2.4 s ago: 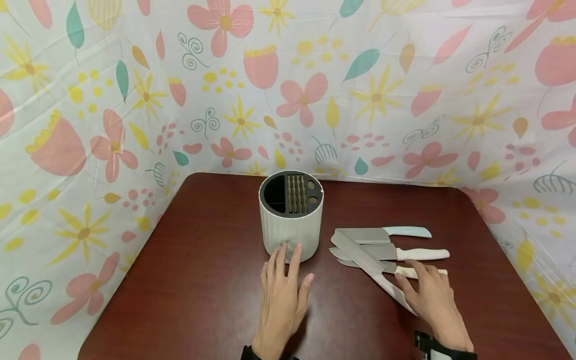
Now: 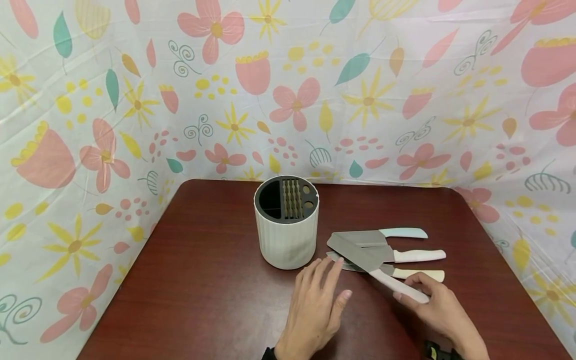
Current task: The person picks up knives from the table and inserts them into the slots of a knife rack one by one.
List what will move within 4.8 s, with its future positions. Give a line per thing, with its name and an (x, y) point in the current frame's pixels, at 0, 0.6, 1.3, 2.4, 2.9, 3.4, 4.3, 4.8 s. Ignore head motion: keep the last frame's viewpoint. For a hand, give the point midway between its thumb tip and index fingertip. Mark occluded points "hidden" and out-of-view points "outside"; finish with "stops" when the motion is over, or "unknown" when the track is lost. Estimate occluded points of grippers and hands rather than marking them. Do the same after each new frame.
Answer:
knife with pale pink handle: (373, 268) (375, 259) (372, 247) (361, 237) (357, 237) (352, 242) (346, 252) (341, 256)
left hand: (354, 275) (358, 275) (357, 268) (375, 257) (380, 257) (374, 258) (369, 270) (353, 267)
right hand: (407, 292) (413, 269) (404, 248) (384, 233) (373, 237) (364, 241) (355, 253) (348, 258)

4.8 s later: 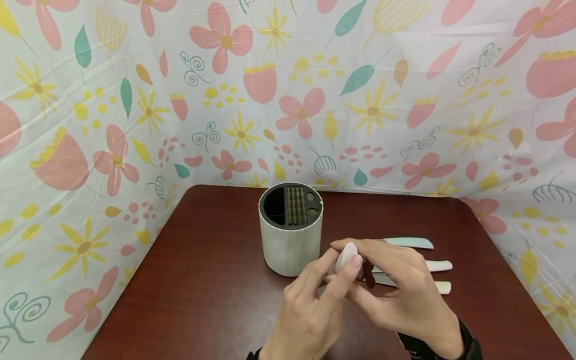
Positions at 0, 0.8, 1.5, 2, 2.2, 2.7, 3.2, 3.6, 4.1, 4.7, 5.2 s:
knife with pale pink handle: (343, 261) (328, 253) (321, 242) (313, 234) (315, 232) (313, 230) (306, 219) (301, 198) (286, 193) (281, 183) (281, 178)
left hand: (355, 272) (347, 267) (342, 257) (333, 252) (335, 251) (336, 245) (326, 233) (321, 214) (301, 189) (297, 176) (296, 169)
right hand: (350, 262) (342, 242) (325, 213) (316, 213) (314, 214) (319, 210) (317, 205) stops

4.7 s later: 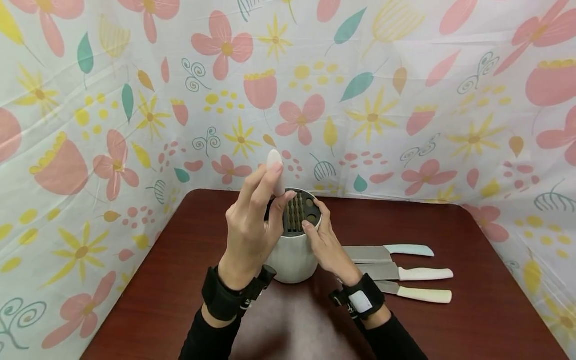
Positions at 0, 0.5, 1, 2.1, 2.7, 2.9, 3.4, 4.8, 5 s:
left hand: (295, 182) (295, 176) (295, 175) (292, 172) (291, 170) (291, 171) (293, 173) (299, 177) (300, 175)

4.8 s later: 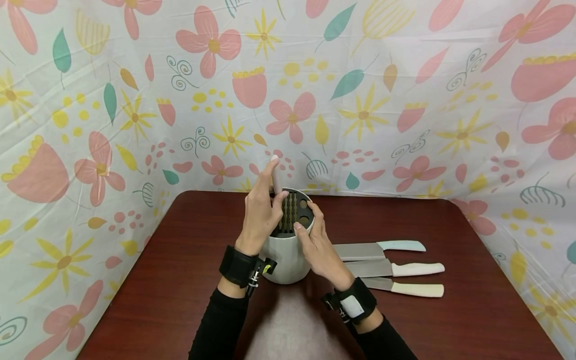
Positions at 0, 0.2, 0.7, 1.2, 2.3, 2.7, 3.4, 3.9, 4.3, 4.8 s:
left hand: (291, 177) (292, 175) (296, 174) (295, 170) (292, 171) (311, 208) (337, 247) (344, 266) (348, 276) (349, 278)
right hand: (311, 212) (311, 212) (311, 212) (312, 212) (324, 197) (340, 219) (362, 242) (368, 247) (381, 236) (392, 221)

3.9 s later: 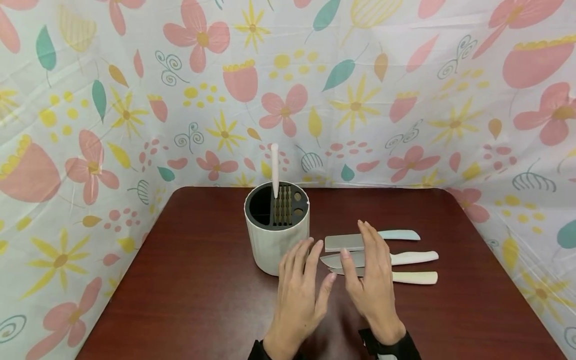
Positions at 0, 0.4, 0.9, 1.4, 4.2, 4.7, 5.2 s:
cleaver with light blue handle: (360, 241) (360, 241) (360, 241) (360, 241) hidden hidden (372, 236)
left hand: (337, 257) (341, 266) (342, 269) (341, 268) (356, 287) stops
right hand: (360, 238) (374, 227) (385, 212) (396, 205) unknown

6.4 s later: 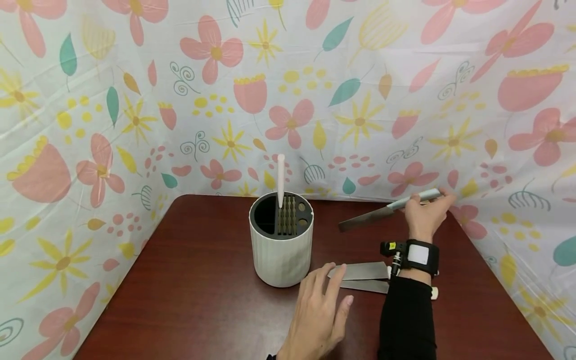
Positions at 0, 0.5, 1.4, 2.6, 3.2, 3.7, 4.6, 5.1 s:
cleaver with light blue handle: (385, 210) (383, 203) (377, 197) (369, 203) (359, 214) (357, 221) (351, 234) (349, 249)
left hand: (357, 282) (359, 271) (365, 259) (373, 246) (371, 245) (368, 244) (362, 240) (355, 246)
right hand: (438, 189) (431, 175) (415, 162) (384, 184) (371, 201) (369, 210) (361, 229) (355, 241)

